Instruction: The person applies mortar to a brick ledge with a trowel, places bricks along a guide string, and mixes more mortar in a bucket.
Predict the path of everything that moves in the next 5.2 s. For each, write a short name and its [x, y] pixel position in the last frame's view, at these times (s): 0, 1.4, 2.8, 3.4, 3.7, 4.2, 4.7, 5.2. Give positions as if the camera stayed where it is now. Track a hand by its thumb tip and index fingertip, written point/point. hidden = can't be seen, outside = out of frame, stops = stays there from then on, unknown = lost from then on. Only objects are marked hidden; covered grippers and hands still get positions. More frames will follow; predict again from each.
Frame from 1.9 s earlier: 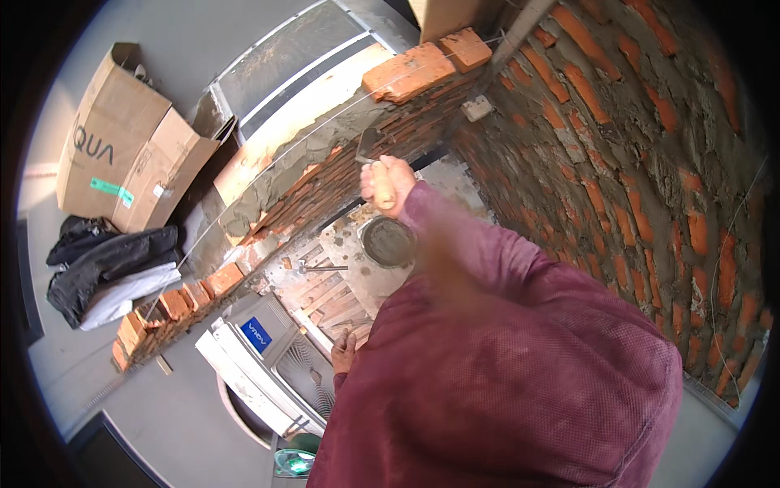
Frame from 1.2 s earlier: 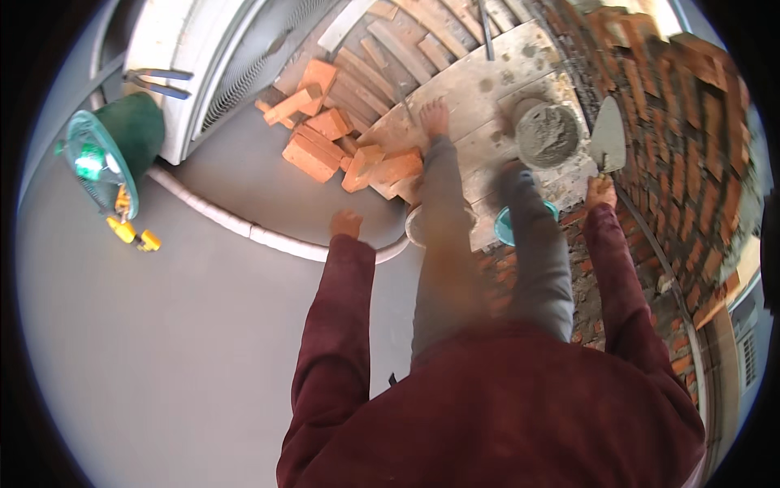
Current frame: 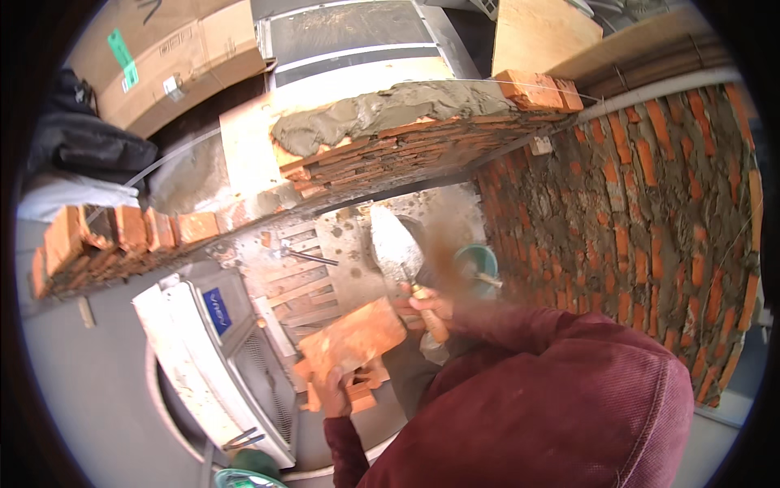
large steel trowel with wooden handle: [401, 259] [540, 249] [553, 171] [567, 41] [545, 46] [535, 48] [586, 24] [545, 59]
orange clay brick: [352, 340] [458, 94] [466, 96] [463, 95] [462, 97] [461, 92] [455, 98] [452, 99]
left hand: [337, 371]/[332, 359] [441, 122]/[455, 81] [442, 121]/[460, 90] [441, 118]/[461, 86] [442, 117]/[461, 86] [438, 116]/[439, 65] [427, 131]/[407, 77] [425, 130]/[406, 78]
right hand: [411, 301]/[401, 288] [532, 280]/[534, 270] [557, 191]/[547, 204] [515, 59]/[510, 51] [506, 71]/[498, 62] [509, 78]/[503, 71] [533, 44]/[520, 35] [515, 79]/[505, 69]

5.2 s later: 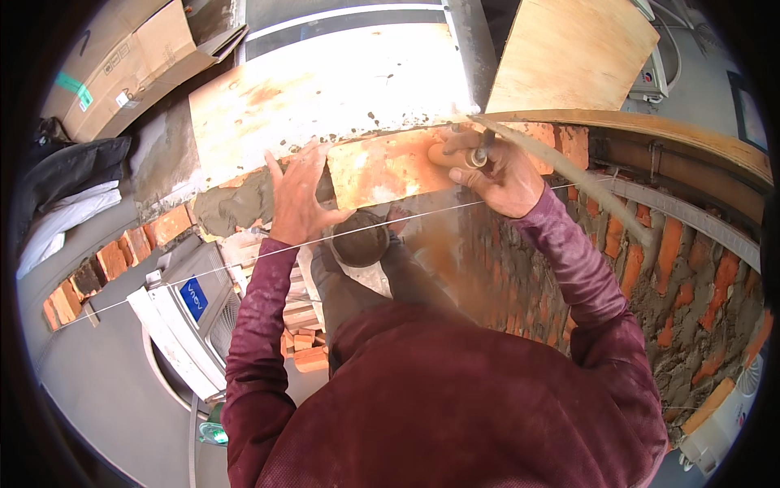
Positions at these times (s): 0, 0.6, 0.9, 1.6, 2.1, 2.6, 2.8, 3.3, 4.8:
large steel trowel with wooden handle: [536, 150] [554, 42] [505, 100] [348, 132] [384, 142] [391, 271] [369, 238] [364, 242] [351, 269]
left hand: [348, 209]/[328, 144] [367, 226]/[351, 162] [407, 220]/[422, 186] [418, 207]/[427, 177] [338, 336]/[327, 314] [366, 355]/[349, 339] [362, 357]/[350, 346] [353, 361]/[345, 351] [343, 351]/[337, 339]
right hand: [468, 180]/[461, 156] [515, 138]/[524, 123] [546, 153]/[548, 135] [418, 186]/[403, 149] [458, 266]/[456, 233] [411, 285]/[411, 274] [395, 257]/[393, 244] [382, 262]/[383, 252] [393, 316]/[390, 306]

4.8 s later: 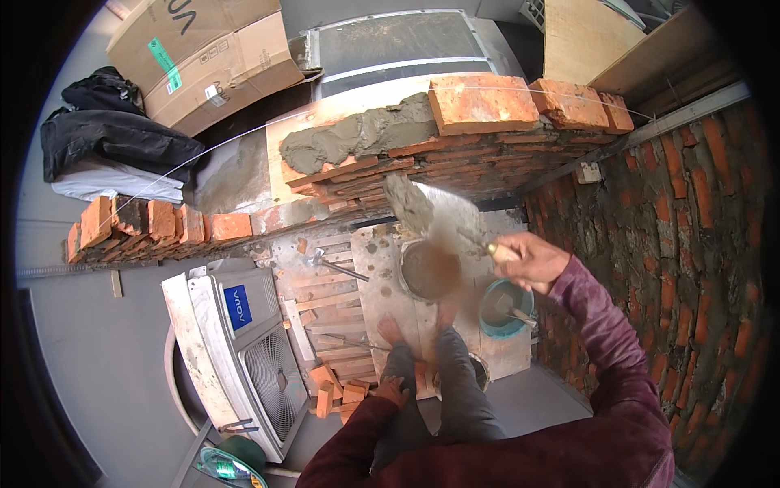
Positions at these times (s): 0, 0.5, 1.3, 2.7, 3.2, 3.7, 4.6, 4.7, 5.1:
large steel trowel with wooden handle: [447, 217] [418, 121] [382, 159] [417, 194] [494, 199] [461, 229] [481, 230] [483, 257] [511, 289]
orange clay brick: hidden hidden hidden hidden [400, 387] [400, 387] [391, 404] [372, 405] [349, 215]
left hand: [409, 391]/[401, 379] [401, 395]/[393, 385] [363, 388]/[359, 383] [399, 410]/[401, 410] [432, 423]/[430, 422] [409, 406]/[406, 408] [401, 408]/[386, 400] [393, 414]/[364, 395] [345, 260]/[336, 199]
right hand: [497, 273]/[491, 265] [459, 191]/[464, 177] [410, 206]/[425, 204] [459, 233]/[464, 220] [514, 230]/[521, 218] [488, 246]/[489, 236] [527, 303]/[533, 297] [526, 308]/[531, 302] [521, 323]/[526, 313]

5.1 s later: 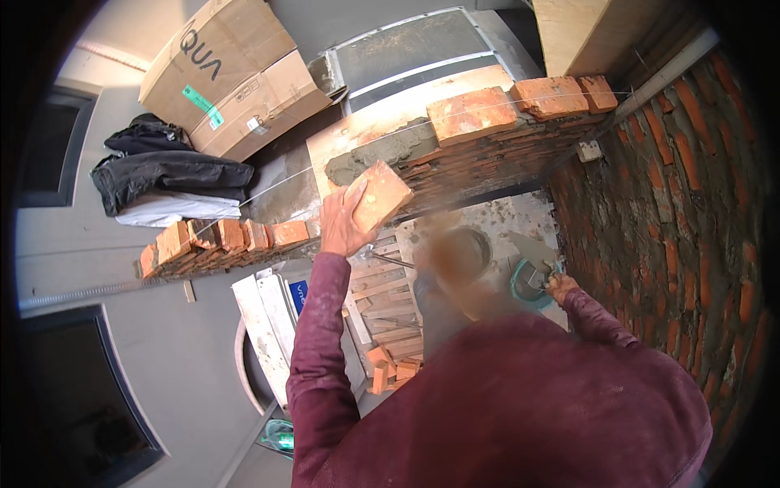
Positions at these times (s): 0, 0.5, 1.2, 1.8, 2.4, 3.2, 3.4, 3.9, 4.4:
large steel trowel with wooden handle: [536, 257] [552, 272] [509, 32] [456, 90] [431, 94] [418, 68] [420, 48] [435, 96] [445, 109]
orange clay brick: [377, 199] [405, 149] [409, 144] [404, 148] [401, 147] [399, 151] [400, 149] [400, 156] [399, 157]
left hand: [376, 235]/[364, 187] [391, 177]/[402, 132] [392, 172]/[404, 128] [392, 177]/[385, 123] [384, 178]/[375, 131] [386, 179]/[370, 129] [381, 179]/[360, 132] [384, 185]/[363, 138] [381, 186]/[362, 139]
right hand: [546, 289]/[552, 280] [541, 305]/[544, 306] [435, 84]/[436, 73] [429, 122]/[422, 109] [417, 126]/[408, 109] [405, 126]/[400, 114] [395, 111]/[393, 100] [405, 135]/[402, 121] [415, 135]/[405, 117]

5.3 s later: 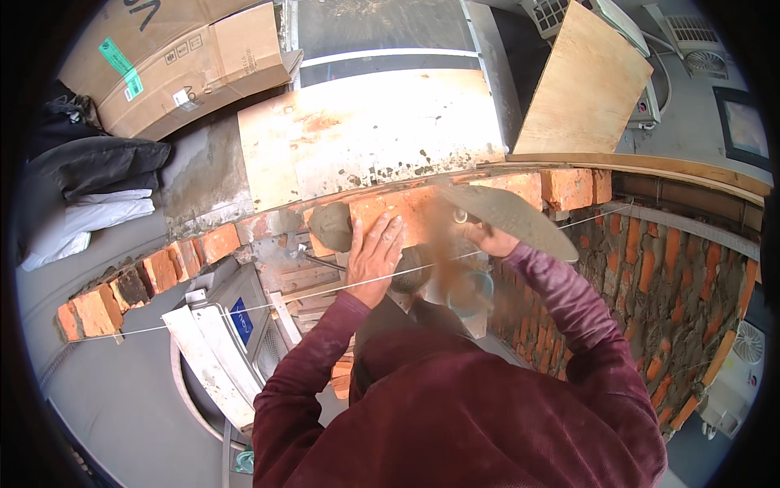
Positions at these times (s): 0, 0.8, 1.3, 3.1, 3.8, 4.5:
large steel trowel with wooden handle: [500, 213] [552, 218] [585, 222] [335, 259] [409, 297] [480, 306]
left hand: [398, 260]/[402, 226] [425, 279]/[433, 232] [414, 255]/[436, 229] [452, 268]/[428, 230] [439, 365]/[432, 336] [389, 316]/[383, 301]
right hand: [456, 230]/[454, 195] [477, 237]/[470, 229] [569, 312]/[578, 289] [327, 295]/[332, 286] [425, 330]/[417, 336] [475, 337]/[475, 332]

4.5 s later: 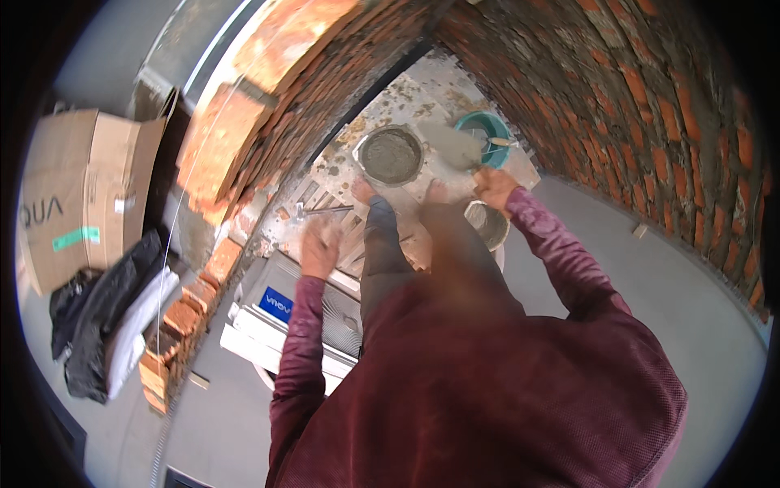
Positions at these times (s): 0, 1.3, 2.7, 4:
large steel trowel with wooden handle: [457, 149] [428, 201] [376, 209] [481, 158]
teal plastic water bucket: [483, 140] [465, 183] [431, 189] [486, 158]
small trowel with pale handle: [494, 140] [485, 182] [445, 172] hidden
left hand: [338, 229]/[326, 217] [478, 240]/[472, 229] [451, 226]/[446, 221] [362, 212]/[362, 211]
right hand: [473, 189]/[475, 183] [488, 219]/[482, 206] [429, 216]/[422, 207] [494, 185]/[496, 173]

